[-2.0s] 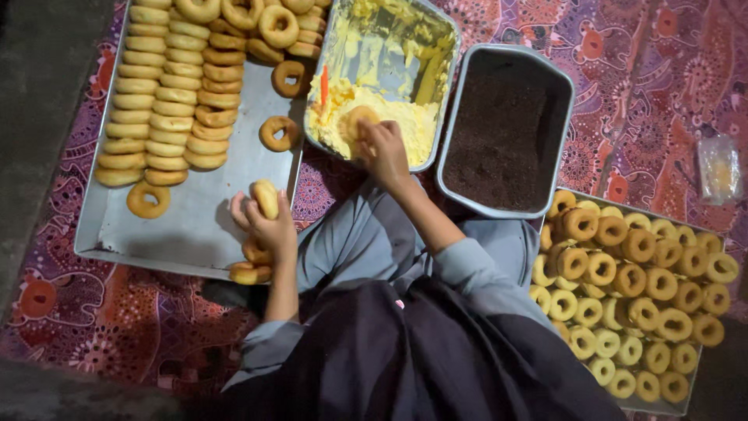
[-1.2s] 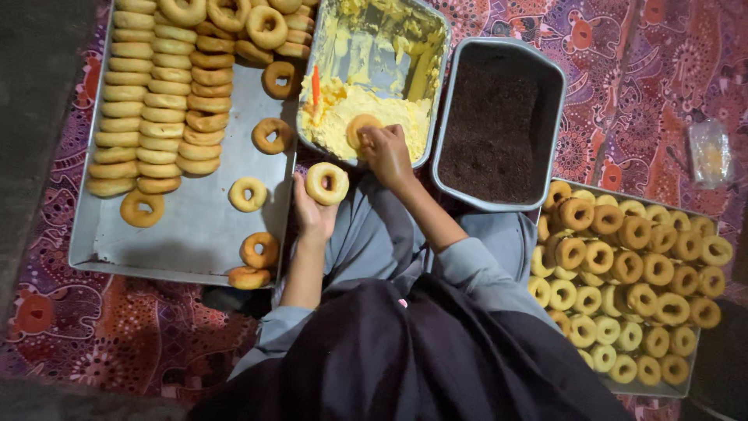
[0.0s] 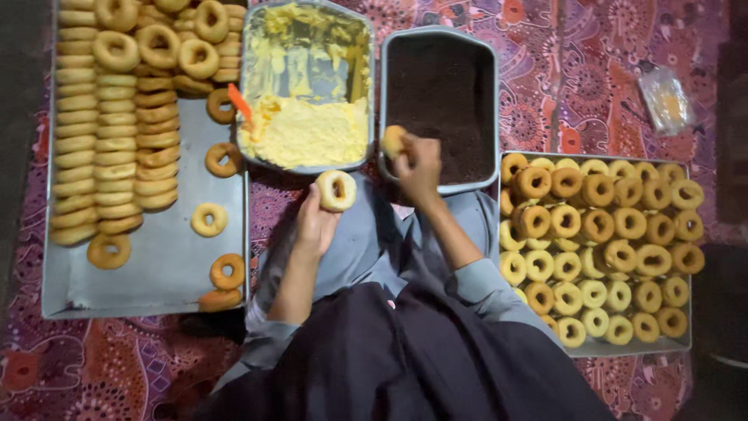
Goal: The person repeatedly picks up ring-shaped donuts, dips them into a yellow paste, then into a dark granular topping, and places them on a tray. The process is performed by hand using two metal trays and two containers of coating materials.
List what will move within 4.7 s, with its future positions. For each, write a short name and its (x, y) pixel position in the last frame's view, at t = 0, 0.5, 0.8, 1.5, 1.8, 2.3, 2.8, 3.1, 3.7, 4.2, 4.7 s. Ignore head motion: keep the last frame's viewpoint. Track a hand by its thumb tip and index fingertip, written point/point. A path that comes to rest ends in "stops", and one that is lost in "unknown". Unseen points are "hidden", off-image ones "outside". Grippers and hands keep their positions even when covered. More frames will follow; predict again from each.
golden ring donut: (394, 141) (469, 151) (471, 142) (549, 213) (592, 265) (584, 266) stops
pale ring donut: (335, 191) (424, 158) (432, 150) (536, 222) (582, 272) hidden hidden hidden hidden hidden hidden
brown ring donut: (228, 271) (228, 271) (228, 271) (228, 271) (228, 271) (228, 271) (222, 248) (244, 223) (340, 266) (283, 241) (253, 202)
brown ring donut: (220, 301) (220, 301) (220, 301) (220, 301) (220, 301) (220, 301) (220, 301) (263, 252) (384, 227) (310, 238) (280, 146)
left hand: (315, 186)/(332, 177) (432, 159)/(427, 152) (416, 147)/(430, 143) (426, 160)/(427, 152) (330, 192)/(330, 189) (185, 248)/(176, 249) (227, 246)/(213, 249) (242, 230)/(230, 220) (324, 242)/(319, 229) (265, 233)/(287, 220) (229, 202)/(253, 197)
right hand: (404, 154)/(406, 139) (487, 157)/(484, 148) (472, 161)/(478, 146) (561, 224)/(555, 212) (605, 266)/(602, 264) (603, 284)/(602, 290) (566, 241)/(577, 239) (451, 226)/(459, 210) (401, 236)/(394, 213) (326, 262)/(309, 244) (286, 162)/(275, 146)

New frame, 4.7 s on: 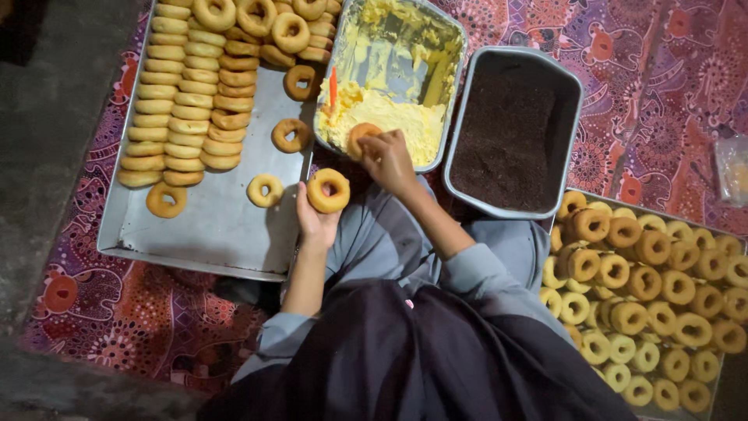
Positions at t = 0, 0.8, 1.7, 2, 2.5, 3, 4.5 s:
brown ring donut: (328, 191) (339, 188) (349, 175) (407, 178) (512, 159) (494, 163) hidden
brown ring donut: (365, 141) (358, 159) (368, 179) (430, 176) (534, 172) (542, 164) (597, 308)
left hand: (299, 185)/(322, 185) (317, 181)/(335, 169) (333, 179)/(351, 164) (389, 179)/(405, 169) (494, 176)/(493, 167) (470, 160)/(483, 158) (412, 200)/(401, 176)
right hand: (364, 158)/(357, 140) (363, 182)/(360, 167) (378, 200)/(368, 184) (433, 198)/(433, 181) (544, 177)/(538, 170) (532, 182)/(539, 168) (512, 254)/(519, 247)

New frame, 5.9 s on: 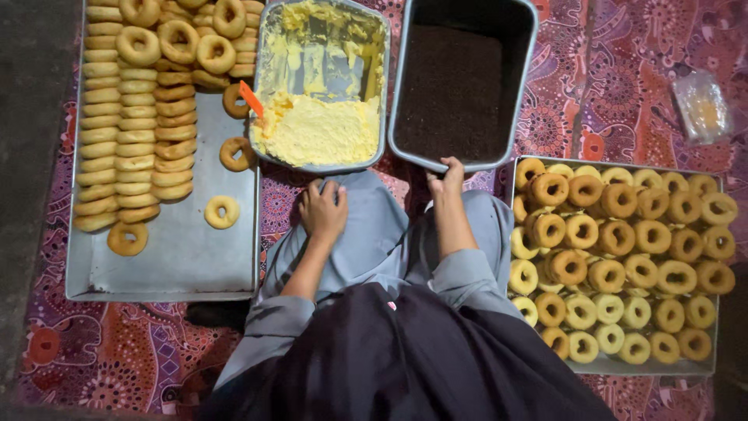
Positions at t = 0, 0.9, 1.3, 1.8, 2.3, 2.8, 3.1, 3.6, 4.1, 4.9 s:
gray tub of chocolate sprinkles: (460, 82) (476, 93) (469, 85) (457, 96) (454, 107) (452, 105) (453, 100) (454, 106) stops
pale ring donut: (221, 212) (221, 212) (221, 212) (221, 212) (223, 148) (228, 156) (293, 191) (335, 195) (324, 203) (294, 209)
brown ring donut: (237, 154) (237, 154) (237, 154) (237, 154) (237, 154) (213, 163) (280, 194) (325, 198) (360, 201) (284, 218)
left hand: (343, 189)/(334, 187) (336, 183)/(327, 183) (334, 183)/(327, 181) (271, 204)/(252, 198) (224, 143)/(206, 147) (226, 152)/(213, 150) (284, 186)/(288, 175) (329, 192)/(330, 174) (321, 206)/(316, 186) (278, 203)/(295, 194)
right hand: (443, 155)/(443, 151) (445, 171)/(444, 165) (445, 164)/(447, 162) (449, 163)/(454, 161) (448, 203)/(437, 197) (449, 171)/(442, 172) (451, 167)/(442, 165) (445, 173)/(437, 172) (383, 192)/(375, 191) (312, 234)/(296, 219)

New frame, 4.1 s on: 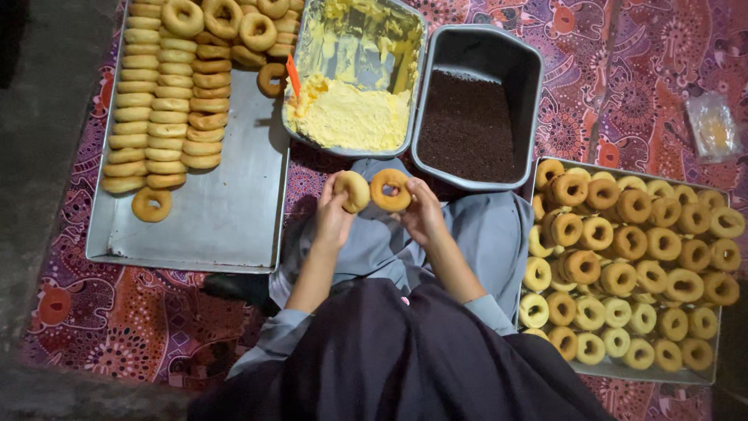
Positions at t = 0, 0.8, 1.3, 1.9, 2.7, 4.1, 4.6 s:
pale ring donut: (351, 191) (319, 193) (316, 181) (320, 178) (334, 175) (498, 167) (547, 264)
brown ring donut: (390, 189) (309, 189) (307, 139) (311, 136) (338, 158) (557, 154) (601, 254)
left hand: (347, 194)/(343, 174) (305, 187)/(322, 181) (292, 180)/(311, 172) (300, 174)/(314, 165) (320, 170)/(337, 158) (477, 156)/(483, 159) (422, 175)/(429, 177)
right hand: (411, 183)/(402, 183) (342, 216)/(328, 200) (330, 171)/(324, 157) (334, 170)/(327, 156) (356, 184)/(352, 169) (518, 172)/(508, 163) (560, 266)/(560, 265)

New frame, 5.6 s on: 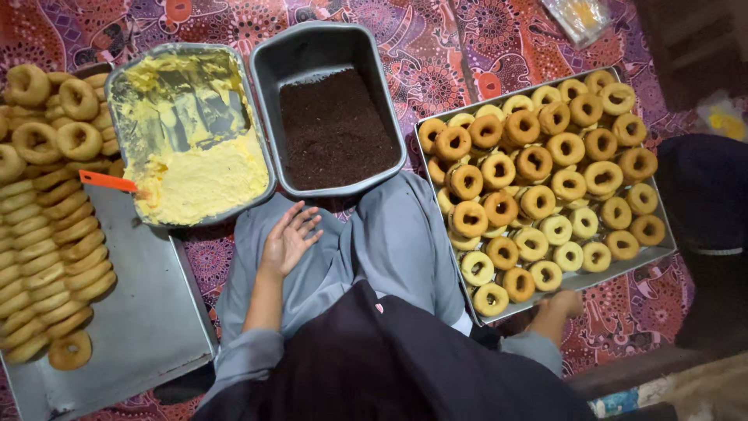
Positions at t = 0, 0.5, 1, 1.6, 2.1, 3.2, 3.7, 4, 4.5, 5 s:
metal tray of coated donuts: (545, 194) (536, 162) (519, 158) stops
brown ring donut: (470, 218) (470, 218) (470, 218) (470, 218) (402, 189) (439, 181) stops
golden ring donut: (69, 349) (69, 349) (69, 349) (69, 349) (95, 309) (144, 324) stops
pale ring donut: (26, 349) (26, 349) (26, 349) (14, 332) (50, 335) (210, 261) (213, 268) (200, 250) (202, 244) (200, 250)
golden ring donut: (23, 333) (23, 333) (23, 333) (23, 333) (52, 316) (238, 245) (184, 229) (174, 207) (175, 214) (177, 239)
brown ring donut: (69, 322) (69, 322) (69, 322) (69, 322) (73, 310) (151, 304) stops
golden ring donut: (63, 310) (63, 310) (63, 310) (63, 310) (54, 308) (82, 309) stops
left hand: (287, 215)/(302, 204) (289, 214)/(304, 202) (186, 251)/(191, 237) (34, 311)/outside (88, 305)/(49, 317) (206, 268)/(193, 247) (174, 267)/(201, 250) (161, 262)/(184, 239) (171, 257)/(186, 237) (168, 257)/(186, 235)
right hand: (579, 280)/(571, 280) (567, 244)/(569, 238) (538, 251)/(566, 250) (476, 196)/(492, 176) (440, 186)/(445, 172) (235, 237)/(229, 225) (198, 244)/(185, 236) (185, 227)/(172, 218) (193, 237)/(180, 229) (203, 251)/(181, 244)

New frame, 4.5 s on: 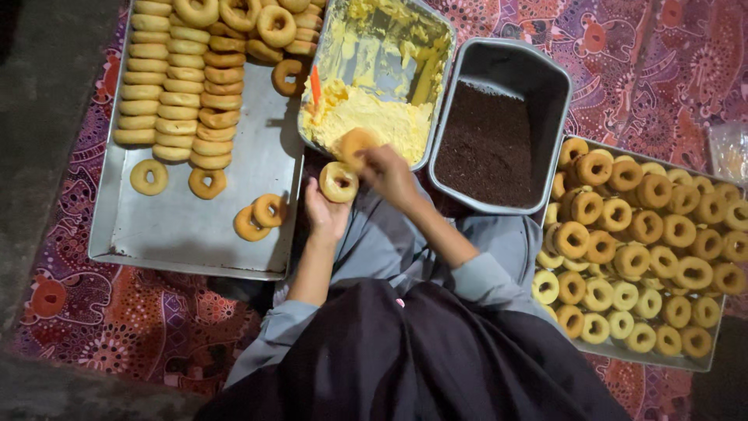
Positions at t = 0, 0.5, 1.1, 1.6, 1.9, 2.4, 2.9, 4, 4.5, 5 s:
golden ring donut: (251, 223) (251, 223) (251, 223) (251, 223) (251, 223) (251, 223) (251, 223) (261, 224) (274, 215) (358, 245)
pale ring donut: (339, 181) (338, 187) (365, 197) (413, 194) (425, 200) (484, 166) (481, 168) (565, 283) (570, 292) (570, 292)
golden ring donut: (359, 147) (354, 171) (398, 182) (439, 204) (451, 195) (521, 177) (522, 164) (574, 278) (576, 287) (576, 287)
brown ring donut: (270, 210) (270, 210) (270, 210) (270, 210) (270, 210) (270, 210) (270, 210) (270, 210) (284, 208) (373, 219)
left hand: (314, 178)/(333, 168) (315, 178)/(338, 167) (340, 181)/(365, 174) (389, 187)/(407, 180) (404, 193)/(421, 189) (475, 172)/(472, 157) (465, 162)/(478, 160) (251, 203)/(237, 201) (290, 202)/(266, 202) (349, 219)/(366, 216)
right hand: (363, 175)/(359, 163) (369, 193)/(361, 177) (406, 205)/(394, 183) (433, 223)/(436, 200) (449, 215)/(452, 199) (532, 188)/(527, 173) (505, 180)/(520, 162) (580, 277)/(605, 284) (469, 238)/(470, 225) (384, 240)/(379, 223)

